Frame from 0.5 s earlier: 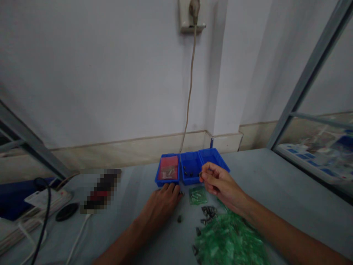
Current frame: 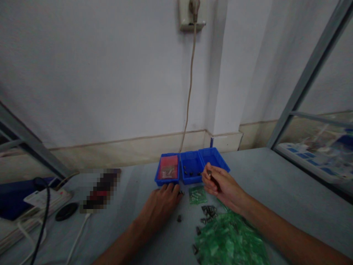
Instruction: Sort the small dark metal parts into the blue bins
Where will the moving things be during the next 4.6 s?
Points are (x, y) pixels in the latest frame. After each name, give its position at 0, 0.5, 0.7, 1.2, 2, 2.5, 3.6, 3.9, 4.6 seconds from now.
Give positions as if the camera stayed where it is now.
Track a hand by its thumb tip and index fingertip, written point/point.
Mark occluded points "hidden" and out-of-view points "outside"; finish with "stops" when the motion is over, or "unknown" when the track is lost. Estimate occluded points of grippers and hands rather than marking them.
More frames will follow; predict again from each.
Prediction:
right hand: (207, 165)/(209, 179) (208, 162)/(212, 178) (209, 162)/(212, 178) (209, 162)/(211, 178) (209, 163)/(209, 177) (208, 164)/(208, 176) (207, 164)/(209, 179) (207, 164)/(208, 178) (201, 174)/(205, 176)

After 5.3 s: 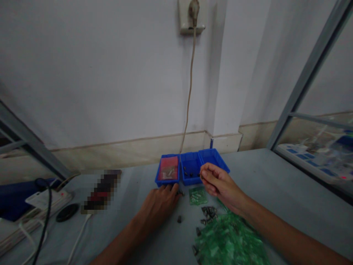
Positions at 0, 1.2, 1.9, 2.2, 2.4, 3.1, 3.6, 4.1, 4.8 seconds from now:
right hand: (203, 171)/(202, 174) (204, 168)/(202, 176) (205, 167)/(202, 175) (205, 168)/(203, 173) (204, 169)/(201, 171) (203, 170)/(202, 172) (206, 168)/(207, 177) stops

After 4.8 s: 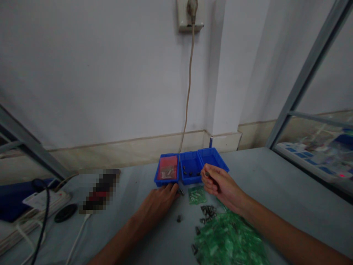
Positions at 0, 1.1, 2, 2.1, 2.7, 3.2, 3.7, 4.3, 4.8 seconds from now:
small dark metal part: (207, 174) (209, 174) (199, 173) (198, 175) (204, 173) (201, 175) (202, 173) (205, 172) (212, 170)
right hand: (205, 166)/(207, 178) (206, 165)/(208, 178) (198, 176)/(200, 172) (199, 175)/(199, 173) (203, 169)/(200, 172) (197, 179)/(198, 175) (199, 176)/(199, 174) (205, 165)/(203, 174) (210, 161)/(214, 177)

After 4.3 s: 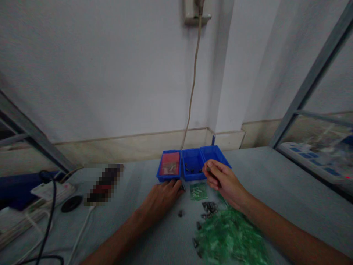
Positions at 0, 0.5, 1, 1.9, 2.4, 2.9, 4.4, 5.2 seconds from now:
right hand: (208, 162)/(206, 171) (213, 158)/(216, 174) (210, 159)/(217, 175) (210, 159)/(213, 173) (213, 158)/(211, 168) (204, 168)/(206, 166) (199, 176)/(203, 172) (205, 166)/(202, 166)

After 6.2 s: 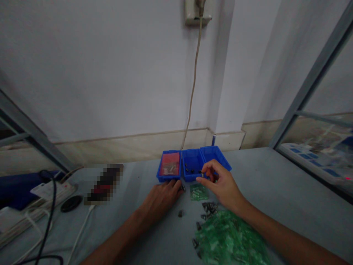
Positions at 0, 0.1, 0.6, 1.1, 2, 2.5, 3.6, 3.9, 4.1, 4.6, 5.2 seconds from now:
small dark metal part: (202, 175) (203, 176) (201, 172) (206, 169) (201, 172) (205, 168) hidden hidden hidden hidden hidden
small dark metal part: (180, 213) (180, 213) (180, 213) (180, 213) (180, 213) (180, 213) (181, 214) (182, 208) (182, 208) (189, 209) (189, 213)
right hand: (198, 178)/(202, 173) (198, 179)/(203, 174) (202, 172)/(199, 170) (206, 166)/(203, 167) (200, 175)/(200, 171) (205, 165)/(204, 165) (193, 228)/(181, 224) (192, 223)/(185, 221) (192, 226)/(181, 219) (191, 212)/(191, 214) (192, 220)/(187, 216)

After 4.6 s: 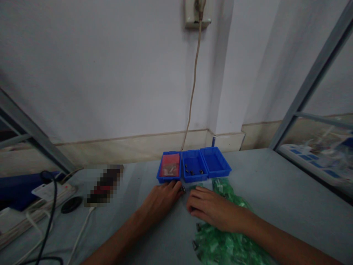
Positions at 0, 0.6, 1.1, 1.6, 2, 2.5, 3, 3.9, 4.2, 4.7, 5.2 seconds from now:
small dark metal part: (189, 210) (189, 214) (191, 200) (202, 176) (203, 173) (202, 173) (201, 174) (204, 167) (202, 169) (199, 177) (200, 171)
right hand: (191, 213)/(191, 215) (192, 221)/(187, 217) (192, 206)/(186, 204) (201, 169)/(205, 180) (204, 168)/(203, 172) (202, 175)/(201, 170) (201, 173)/(199, 172) (206, 166)/(201, 164) (201, 172)/(201, 169) (201, 180)/(196, 175) (202, 171)/(198, 169)

